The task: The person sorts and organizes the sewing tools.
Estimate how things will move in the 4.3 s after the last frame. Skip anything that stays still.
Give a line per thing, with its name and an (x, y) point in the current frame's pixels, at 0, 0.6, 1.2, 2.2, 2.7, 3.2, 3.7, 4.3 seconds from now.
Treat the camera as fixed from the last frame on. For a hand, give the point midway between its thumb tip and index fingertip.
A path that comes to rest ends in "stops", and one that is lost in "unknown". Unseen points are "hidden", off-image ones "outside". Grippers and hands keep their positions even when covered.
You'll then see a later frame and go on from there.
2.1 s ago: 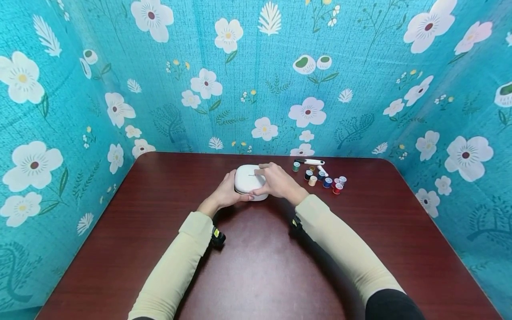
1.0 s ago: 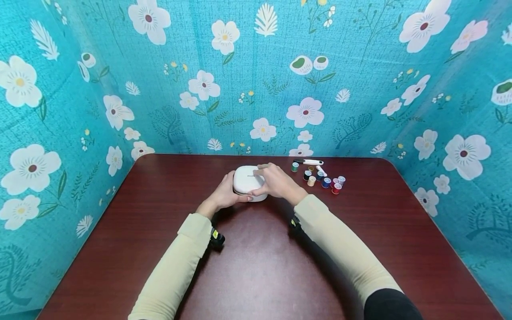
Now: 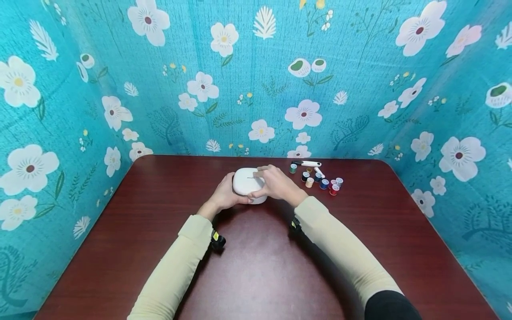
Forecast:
right hand: (255, 186) (255, 184) (255, 183) (255, 178) (255, 176) (255, 174) (255, 172) (258, 167)

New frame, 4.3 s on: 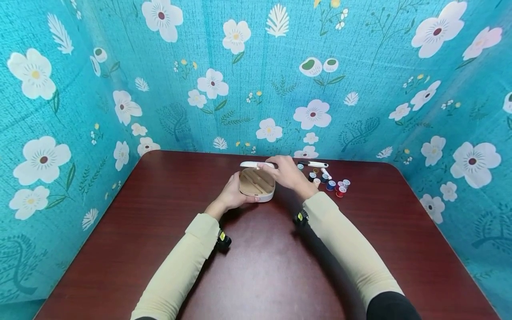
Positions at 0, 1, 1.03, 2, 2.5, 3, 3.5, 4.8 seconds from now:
right hand: (265, 166) (269, 156) (269, 156) (277, 150) (278, 149) (279, 151) (279, 152) (267, 175)

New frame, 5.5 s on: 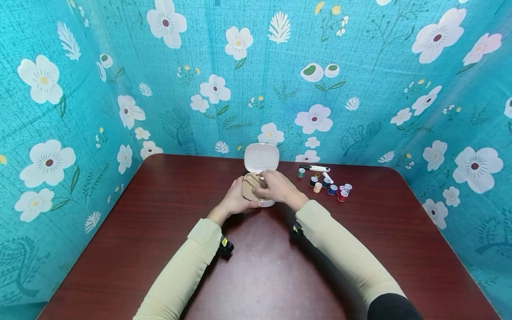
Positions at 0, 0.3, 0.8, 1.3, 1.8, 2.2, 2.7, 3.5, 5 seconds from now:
tan grooved insert tray: (258, 187) (258, 187) (258, 187) (258, 187) (258, 187) (259, 185) (262, 182) (266, 182) (269, 184)
right hand: (261, 186) (261, 188) (261, 187) (262, 186) (263, 186) (264, 184) (267, 183) (271, 183) (274, 184)

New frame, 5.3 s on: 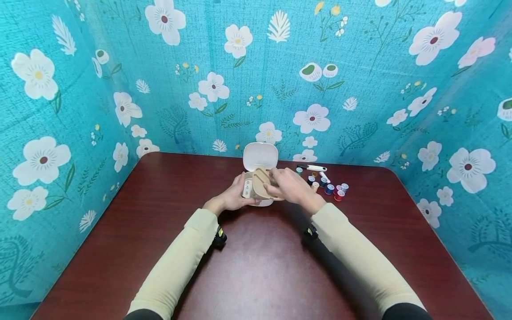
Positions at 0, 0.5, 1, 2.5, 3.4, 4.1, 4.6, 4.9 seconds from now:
tan grooved insert tray: (268, 184) (274, 185) (280, 188) (278, 217) (260, 240) stops
right hand: (272, 183) (277, 183) (284, 187) (280, 215) (263, 239) (264, 240) (273, 219) (281, 208)

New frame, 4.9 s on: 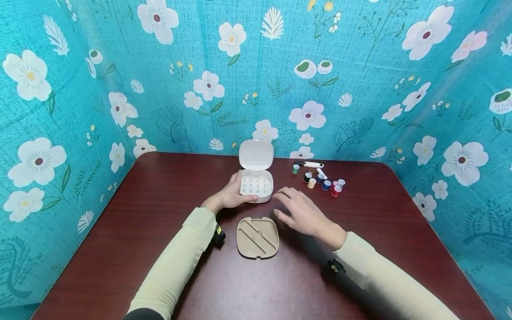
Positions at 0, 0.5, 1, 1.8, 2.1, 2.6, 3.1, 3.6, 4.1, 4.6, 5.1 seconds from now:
beige thread spool: (311, 183) (311, 183) (311, 183) (312, 183) (311, 183) (309, 183) (304, 183) (295, 182) (285, 179) (280, 177) (275, 174)
right hand: (278, 205) (299, 191) (314, 186) (319, 181) (317, 181) (314, 180) (310, 181) (301, 179) (292, 176) (287, 174) (280, 171)

